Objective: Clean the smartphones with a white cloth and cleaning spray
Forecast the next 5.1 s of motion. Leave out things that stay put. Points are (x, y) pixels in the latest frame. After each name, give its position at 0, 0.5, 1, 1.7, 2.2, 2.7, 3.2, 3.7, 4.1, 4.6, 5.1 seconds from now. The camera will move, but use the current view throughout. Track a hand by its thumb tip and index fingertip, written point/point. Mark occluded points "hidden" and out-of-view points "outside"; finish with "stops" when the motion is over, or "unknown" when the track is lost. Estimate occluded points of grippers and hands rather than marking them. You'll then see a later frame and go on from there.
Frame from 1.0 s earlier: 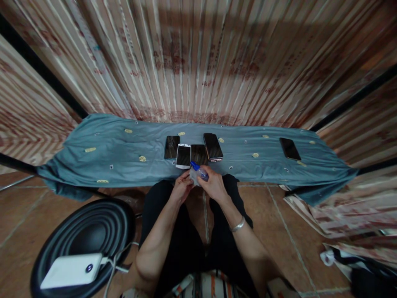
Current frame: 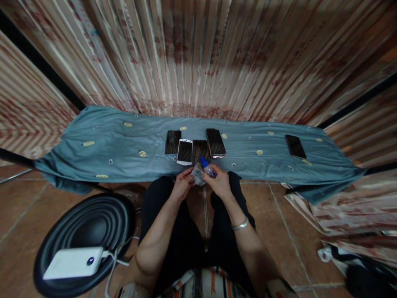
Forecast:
white cloth: (198, 175) (197, 175) (191, 172) (189, 172) (189, 173) (192, 172) (193, 173) (192, 173) (195, 175) stops
small spray bottle with blue cap: (208, 168) (210, 173) (209, 181) (197, 177) (196, 177) (205, 173) (239, 153) (235, 147) stops
left hand: (197, 175)/(197, 169) (195, 171)/(195, 168) (191, 169)/(189, 168) (189, 168)/(188, 168) (190, 169)/(188, 168) (189, 168)/(187, 168) (189, 169)/(188, 169) (189, 168)/(188, 168) (192, 169)/(191, 169) stops
right hand: (203, 173)/(203, 168) (203, 173)/(201, 169) (206, 174)/(198, 174) (195, 182)/(195, 166) (195, 183)/(193, 168) (205, 178)/(208, 161) (237, 154)/(244, 145) (234, 149)/(240, 140) (214, 162)/(213, 161) (208, 163)/(208, 159) (206, 160)/(206, 163)

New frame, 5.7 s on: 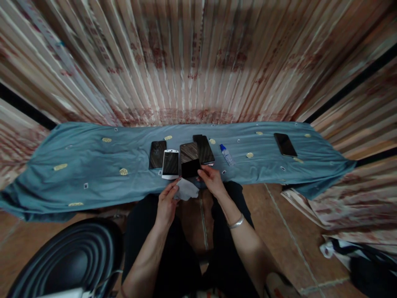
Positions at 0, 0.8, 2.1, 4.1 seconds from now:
white cloth: (187, 190) (204, 176) (204, 171) hidden
wide black smartphone: (190, 160) (204, 150) stops
left hand: (181, 186)/(180, 181) (199, 171)/(198, 168) (202, 168)/(201, 166) (172, 160)/(172, 161)
right hand: (197, 169)/(196, 170) (212, 156)/(209, 159) (215, 155)/(216, 153) unknown

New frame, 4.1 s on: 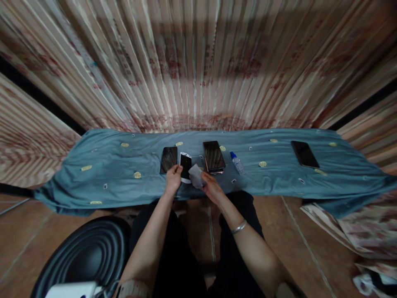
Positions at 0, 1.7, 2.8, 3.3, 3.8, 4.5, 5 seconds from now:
white cloth: hidden (187, 148) (184, 150) (180, 154) (187, 149) stops
white smartphone: (185, 167) (188, 161) (186, 161) (186, 159) (187, 162) (183, 160) (186, 161)
left hand: (182, 166)/(182, 167) (177, 158)/(187, 154) (177, 158)/(186, 156) (173, 157)/(184, 155) (176, 156)/(188, 153) (169, 157)/(183, 151) (174, 158)/(186, 152)

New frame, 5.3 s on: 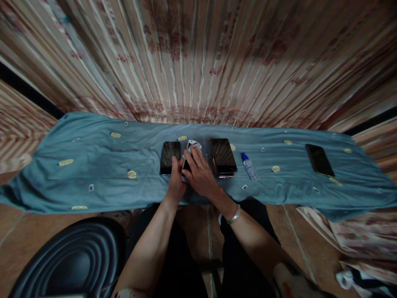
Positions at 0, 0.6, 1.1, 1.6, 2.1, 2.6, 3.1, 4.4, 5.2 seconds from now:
white cloth: (190, 151) (187, 159) (185, 163) (185, 164) (188, 157) (197, 149) (194, 151) (185, 167) (183, 164)
white smartphone: (191, 161) (185, 156) (182, 156) (180, 156) (184, 157) (189, 160) (188, 159) (176, 155) (181, 158)
left hand: (175, 157)/(191, 151) (168, 156)/(186, 151) (162, 155)/(184, 148) (159, 154)/(180, 148) (164, 155)/(183, 152) (173, 156)/(189, 150) (172, 155)/(189, 150) (159, 153)/(175, 150) (159, 153)/(180, 151)
right hand: (182, 170)/(184, 152) (179, 181)/(175, 164) (179, 186)/(172, 170) (178, 189)/(173, 172) (178, 183)/(178, 164) (186, 168)/(187, 151) (187, 166)/(192, 148) (175, 194)/(181, 169) (173, 194)/(174, 172)

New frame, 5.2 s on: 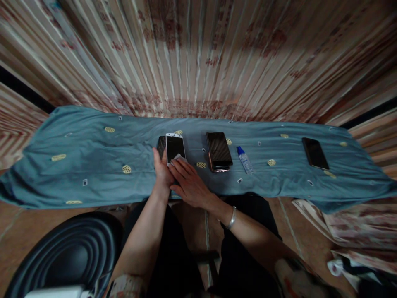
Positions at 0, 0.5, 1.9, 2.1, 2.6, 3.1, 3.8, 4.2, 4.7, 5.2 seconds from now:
white cloth: (178, 158) (178, 154) hidden hidden (193, 145) (187, 153) (184, 167) (185, 167) (197, 164) (194, 162)
white smartphone: (176, 152) (179, 152) (186, 160) (185, 159) (183, 156) (179, 152) (172, 147) (177, 146) (187, 149) (183, 149)
left hand: (154, 147)/(175, 145) (156, 147)/(180, 145) (172, 154)/(190, 151) (170, 152)/(188, 149) (165, 151)/(183, 147) (161, 148)/(179, 144) (155, 145)/(171, 140) (159, 144)/(176, 141) (174, 142)/(184, 143) (171, 144)/(180, 143)
right hand: (168, 188)/(168, 167) (167, 181)/(167, 162) (189, 152)/(189, 136) (192, 149)/(192, 136) (195, 147)/(192, 137) (188, 158)/(185, 145) (188, 175)/(180, 157) (187, 165)/(187, 152) (195, 154)/(191, 148) (192, 153)/(186, 150)

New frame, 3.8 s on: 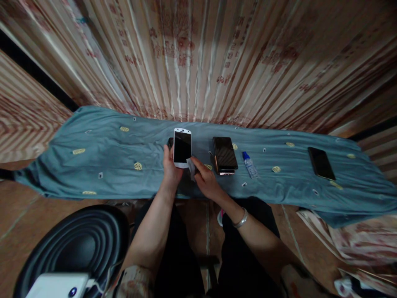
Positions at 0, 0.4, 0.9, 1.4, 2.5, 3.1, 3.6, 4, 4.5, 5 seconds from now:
white cloth: (192, 167) (193, 167) (204, 165) (201, 163) hidden (197, 147) (191, 157) (189, 165) (202, 154) (205, 146)
white smartphone: (182, 147) (186, 147) (196, 150) (192, 150) (188, 161) (192, 163) (189, 162) (185, 160) (195, 161) (199, 165)
left hand: (166, 145)/(182, 141) (170, 144)/(185, 142) (185, 143)/(194, 145) (181, 144)/(190, 144) (182, 160)/(186, 154) (182, 161)/(189, 154) (173, 160)/(187, 156) (169, 156)/(183, 150) (181, 157)/(195, 152) (187, 159)/(199, 152)
right hand: (195, 175)/(188, 158) (194, 165)/(195, 153) (203, 155)/(199, 150) (200, 154)/(195, 151) (186, 157)/(191, 144) (181, 161)/(182, 148) (178, 181)/(177, 161) (175, 192)/(173, 169) (186, 174)/(186, 155) (192, 164)/(194, 146)

